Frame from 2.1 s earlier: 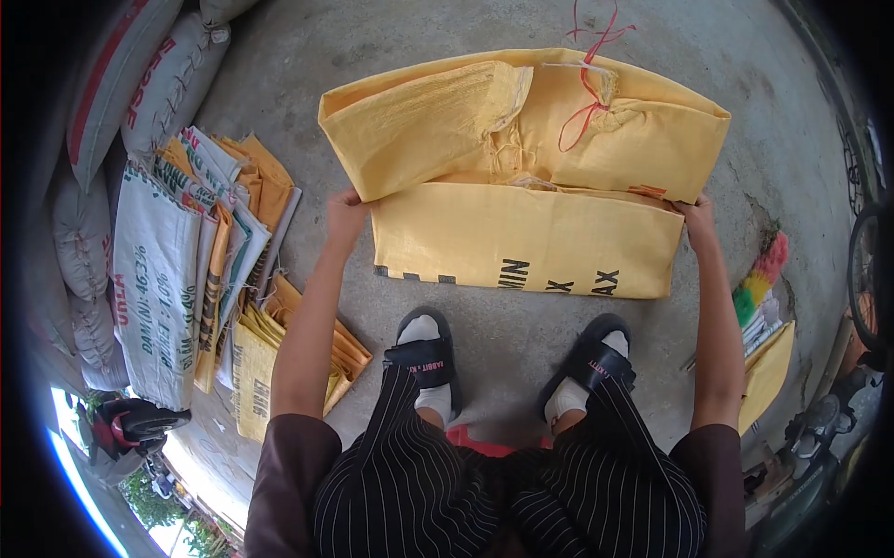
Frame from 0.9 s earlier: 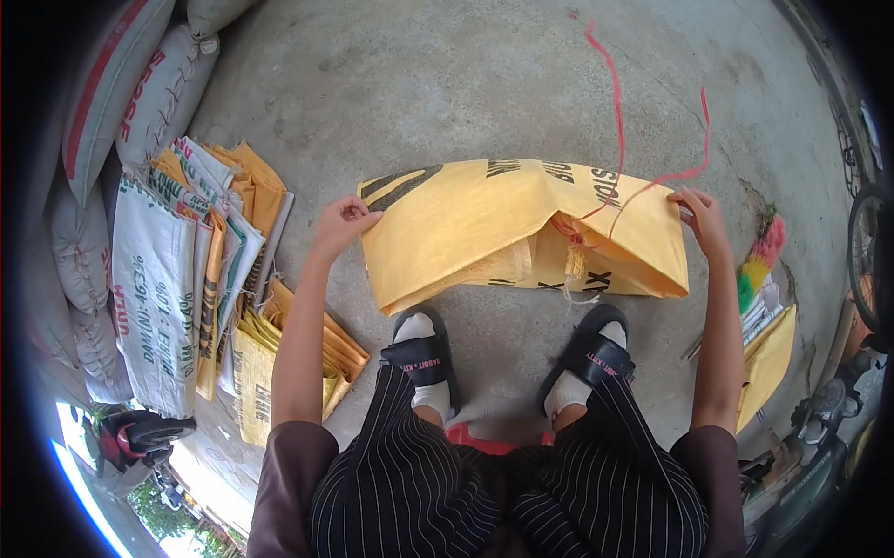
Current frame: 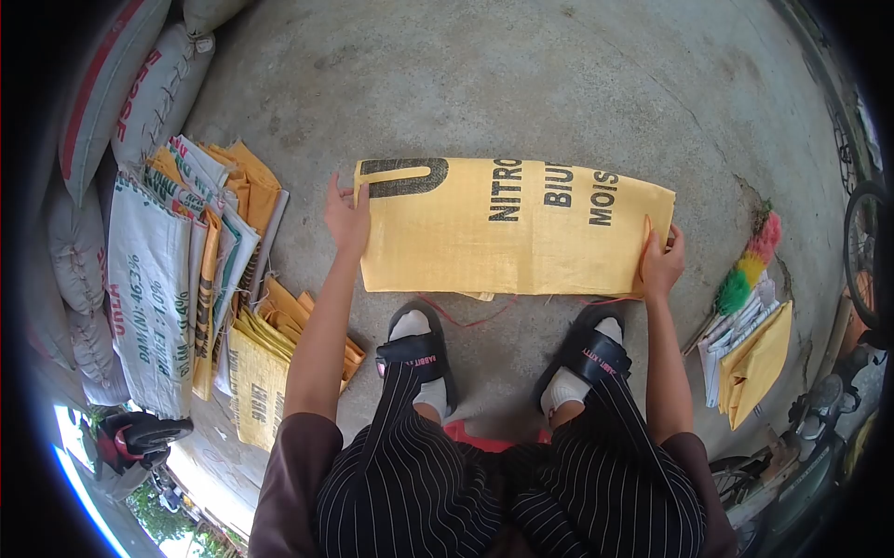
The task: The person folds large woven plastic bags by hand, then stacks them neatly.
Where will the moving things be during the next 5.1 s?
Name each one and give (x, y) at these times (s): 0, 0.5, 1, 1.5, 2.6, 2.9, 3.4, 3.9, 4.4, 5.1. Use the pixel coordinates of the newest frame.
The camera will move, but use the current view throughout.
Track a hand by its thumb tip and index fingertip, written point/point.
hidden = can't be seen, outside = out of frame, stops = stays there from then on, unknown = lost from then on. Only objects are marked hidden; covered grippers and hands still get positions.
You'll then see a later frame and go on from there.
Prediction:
pale yellow woven bag with red string: (517, 227) (515, 229) (515, 228) (441, 231) (440, 246) (444, 246) (506, 240) (741, 282) (742, 352) (787, 389)
left hand: (368, 188)/(347, 176) (460, 253)/(456, 211) (518, 257)/(525, 229) (502, 303)/(507, 277) (395, 270)/(364, 247) (391, 246)/(354, 242) (411, 237)/(414, 224) (655, 330)/(653, 288) (717, 288)/(704, 246) (617, 322)/(620, 304)
right hand: (655, 235)/(669, 226) (651, 243)/(668, 242) (660, 246)/(657, 242) (381, 254)/(399, 245) (462, 267)/(462, 227) (457, 266)/(461, 224) (561, 269)/(555, 253) (703, 347)/(689, 306) (723, 374)/(725, 340) (742, 408)/(742, 397)

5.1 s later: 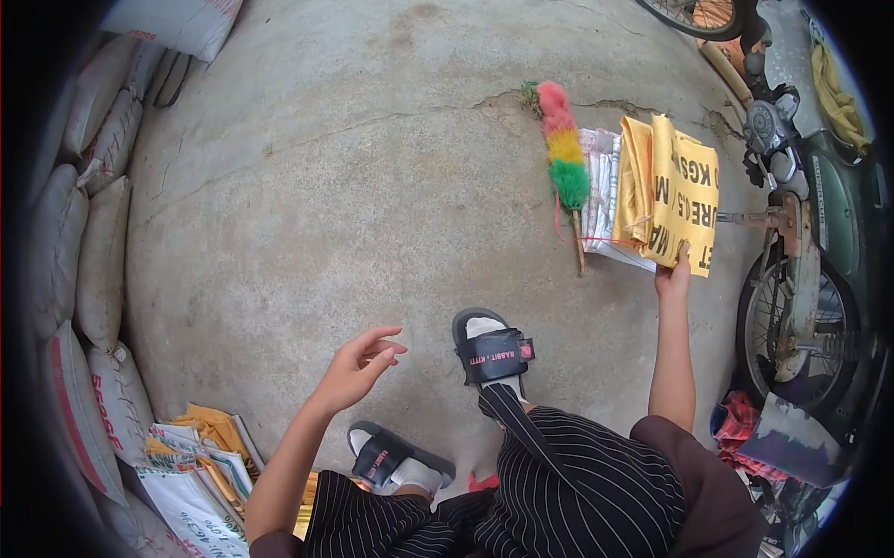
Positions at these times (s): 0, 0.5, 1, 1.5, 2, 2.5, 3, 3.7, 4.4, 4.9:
pale yellow woven bag with red string: (680, 195) (690, 189) (676, 193) (652, 212) stops
bright yellow woven bag printed URAE: (293, 543) (293, 543) (293, 543) (293, 543) (293, 543) outside outside (291, 399) (153, 329) (234, 357)
left hand: (393, 353)/(400, 334) (393, 360)/(398, 339) (388, 370)/(391, 351) (376, 395)/(375, 373) (360, 497)/(335, 497) (352, 534)/(337, 538) (286, 510)/(260, 495) (286, 392)/(274, 379) (122, 432)/(106, 428) (289, 389)/(267, 385)
right hand: (687, 245)/(679, 237) (697, 228)/(687, 226) (683, 235)/(676, 235) (696, 264)/(704, 284) (435, 361)/(434, 352) (448, 389)/(447, 375) (322, 402)/(340, 402) (366, 272)/(358, 234) outside (407, 412)/(383, 400)

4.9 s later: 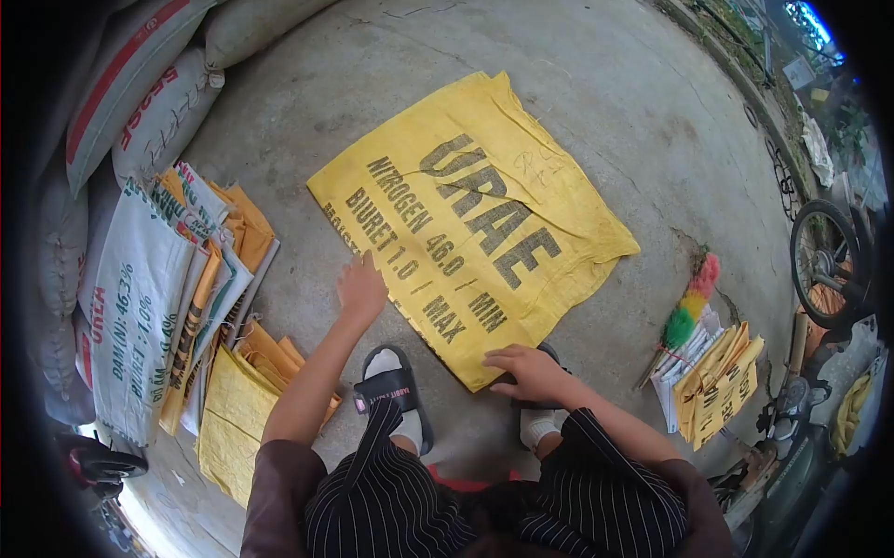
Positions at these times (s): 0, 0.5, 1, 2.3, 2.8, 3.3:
bright yellow woven bag printed URAE: (468, 226) (464, 226) (460, 221) (454, 222) (454, 248) (429, 243)
left hand: (383, 276)/(362, 253) (425, 322)/(388, 288) (402, 297)/(382, 282) (479, 244)/(436, 240) (311, 278)/(318, 271) (278, 308)/(283, 301)
right hand: (500, 389)/(489, 364) (610, 245)/(623, 246) (495, 326)/(496, 318) (462, 291)/(460, 276) (609, 242)/(638, 235) (625, 241)/(632, 247)

